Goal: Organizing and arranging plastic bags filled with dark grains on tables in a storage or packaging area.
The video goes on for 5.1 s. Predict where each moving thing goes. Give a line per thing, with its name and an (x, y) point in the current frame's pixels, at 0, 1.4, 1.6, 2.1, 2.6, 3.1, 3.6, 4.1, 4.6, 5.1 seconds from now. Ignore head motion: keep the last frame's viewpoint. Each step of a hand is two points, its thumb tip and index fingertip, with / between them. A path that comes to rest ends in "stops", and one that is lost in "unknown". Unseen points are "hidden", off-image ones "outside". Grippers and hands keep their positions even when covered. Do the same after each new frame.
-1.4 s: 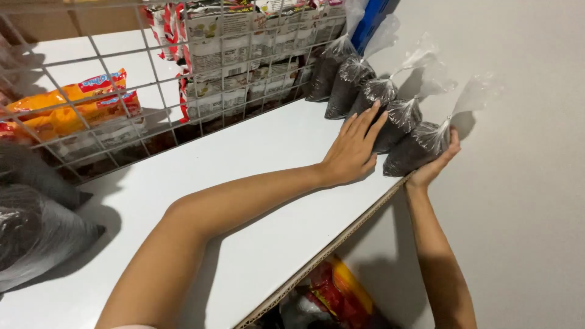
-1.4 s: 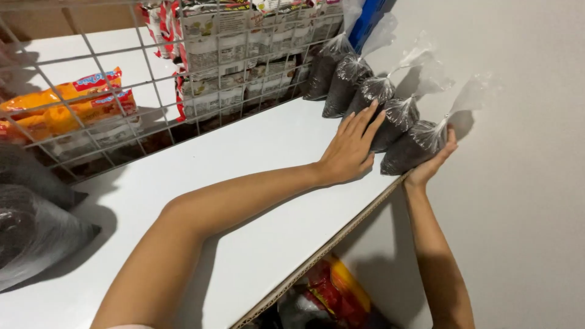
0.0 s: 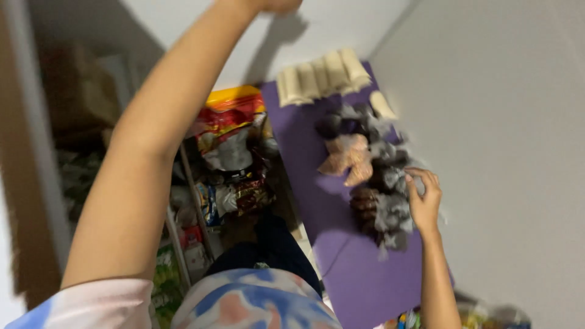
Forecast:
small knotted bag of dark grains: hidden hidden (424, 221) (424, 221) (422, 226) (452, 242) (532, 239) (425, 109) outside outside
right hand: (407, 175)/(405, 173) (410, 208)/(409, 205) (427, 222)/(430, 220) (398, 233)/(398, 228) (395, 238)/(394, 232) (445, 237)/(441, 239) (569, 218)/(553, 214) (494, 56)/(462, 55) unknown

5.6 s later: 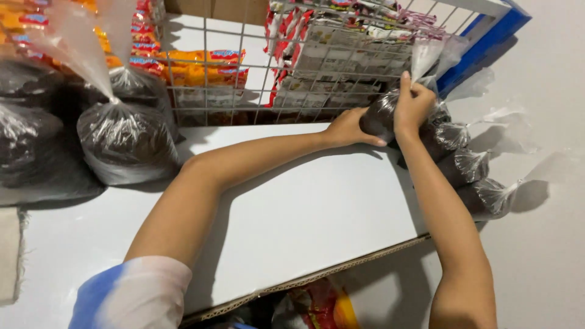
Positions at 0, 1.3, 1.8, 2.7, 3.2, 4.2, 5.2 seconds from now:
small knotted bag of dark grains: (382, 116) (374, 102) (373, 103) (373, 102) (367, 107) (375, 97) (362, 109)
left hand: (384, 150)/(378, 117) (371, 127)/(356, 113) (371, 134)/(353, 114) (351, 134)/(346, 116) (372, 148)/(380, 144) (358, 136)/(385, 129) (122, 107)/(55, 96)
right hand: (404, 78)/(398, 102) (397, 89)/(391, 111) (374, 118)/(366, 121) (377, 116)/(366, 120) (380, 82)/(391, 81) (397, 101)/(404, 99) (328, 125)/(328, 140)

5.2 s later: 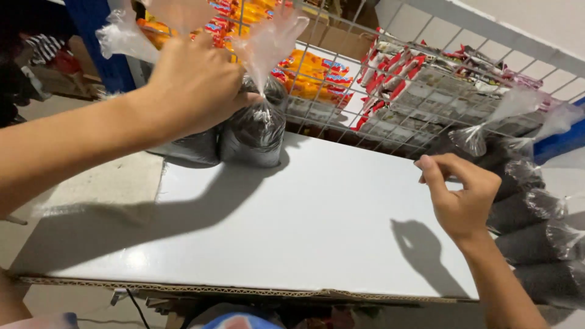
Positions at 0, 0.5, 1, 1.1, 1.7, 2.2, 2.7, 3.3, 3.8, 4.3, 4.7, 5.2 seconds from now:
knotted bag of dark grains: (253, 131) (267, 140) (361, 198) (370, 196) (382, 173) (385, 179) (386, 178) (386, 178) (387, 180) (384, 180) (385, 171) (382, 176)
left hand: (259, 102)/(219, 84) (285, 117)/(275, 114) (399, 172)/(390, 164) (407, 175)/(396, 155) (382, 201)/(382, 164) (377, 205)/(374, 182) (389, 212)/(387, 169) (384, 197)/(371, 186) (390, 204)/(381, 175) (387, 196)/(377, 181) (388, 196)/(389, 156) (388, 190)/(384, 175)
right hand: (429, 155)/(422, 169) (401, 157)/(396, 149) (371, 188)/(366, 175) (384, 181)/(371, 174) (399, 148)/(377, 143) (384, 175)/(381, 145) (371, 184)/(388, 142) (374, 182)/(392, 147) (384, 184)/(393, 148) (403, 158)/(386, 151) (409, 153)/(391, 143) (404, 153)/(389, 141)

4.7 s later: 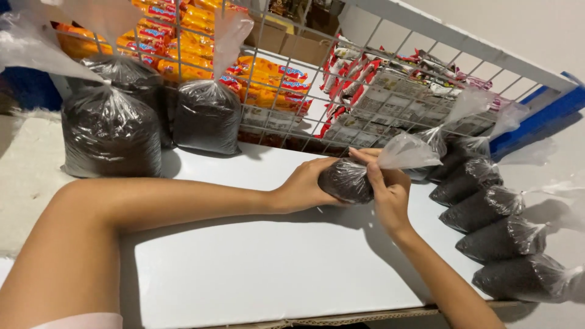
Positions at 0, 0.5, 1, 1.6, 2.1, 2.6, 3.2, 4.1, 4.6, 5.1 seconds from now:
knotted bag of dark grains: (347, 181) (345, 187) (359, 192) (360, 183) (357, 186) (355, 181) (353, 181) (351, 185) (356, 184) (352, 182)
left hand: (353, 207)/(352, 164) (352, 201)/(348, 185) (354, 221)/(352, 184) (349, 219)/(338, 181) (348, 215)/(343, 178) (350, 203)/(347, 180) (354, 202)/(345, 169) (349, 219)/(338, 190) (353, 215)/(344, 184) (354, 204)/(344, 182)
right hand: (370, 161)/(352, 151) (364, 162)/(349, 149) (387, 151)/(369, 146) (360, 188)/(366, 162) (374, 157)/(358, 148) (350, 186)/(362, 151) (346, 174)/(357, 155) (356, 158)/(353, 163) (384, 154)/(362, 139) (348, 189)/(356, 157)

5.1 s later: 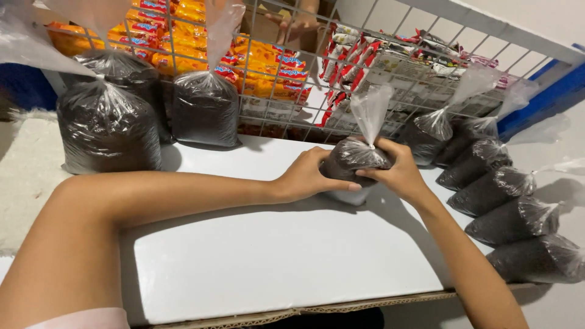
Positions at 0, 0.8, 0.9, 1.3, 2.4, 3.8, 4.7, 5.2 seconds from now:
knotted bag of dark grains: (355, 168) (352, 164) (352, 168) (356, 170) (445, 180) (448, 161) (441, 163) (441, 163)
knotted bag of dark grains: (206, 109) (206, 109) (206, 109) (206, 109) (206, 109) (206, 109) (206, 109) (212, 120)
left hand: (358, 190)/(347, 169) (351, 196)/(342, 156) (353, 201)/(344, 161) (363, 201)/(351, 159) (455, 200)/(435, 172) (423, 189)/(436, 191) (202, 70)/(170, 64) (222, 70)/(213, 83)
right hand: (352, 176)/(358, 143) (358, 154)/(359, 134) (353, 143)/(355, 137) (368, 137)/(365, 135) (469, 147)/(460, 152) (473, 119)/(472, 127) (304, 182)/(304, 174) (340, 206)/(342, 208)

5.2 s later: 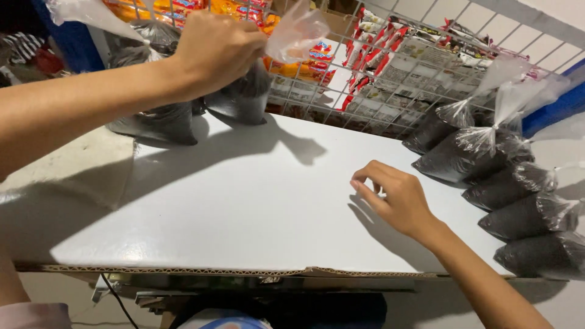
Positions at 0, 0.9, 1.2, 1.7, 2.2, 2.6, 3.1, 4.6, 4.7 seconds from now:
knotted bag of dark grains: (239, 94) (407, 221) (430, 213) (450, 214) (453, 213) (450, 206) (450, 208) (443, 206) (444, 206)
left hand: (253, 45)/(243, 57) (428, 224)/(423, 168) (423, 243)/(429, 196) (432, 248)/(439, 201) (435, 241)/(433, 203) (439, 226)/(433, 205) (444, 222)/(435, 202) (456, 213)/(452, 186) (458, 213)/(453, 186)
right hand: (355, 183)/(356, 185) (453, 181)/(422, 175) (480, 181)/(450, 167) (490, 191)/(482, 198) (443, 203)/(493, 184) (436, 223)/(473, 176) (451, 211)/(467, 180) (470, 188)/(458, 174) (476, 184)/(460, 171)

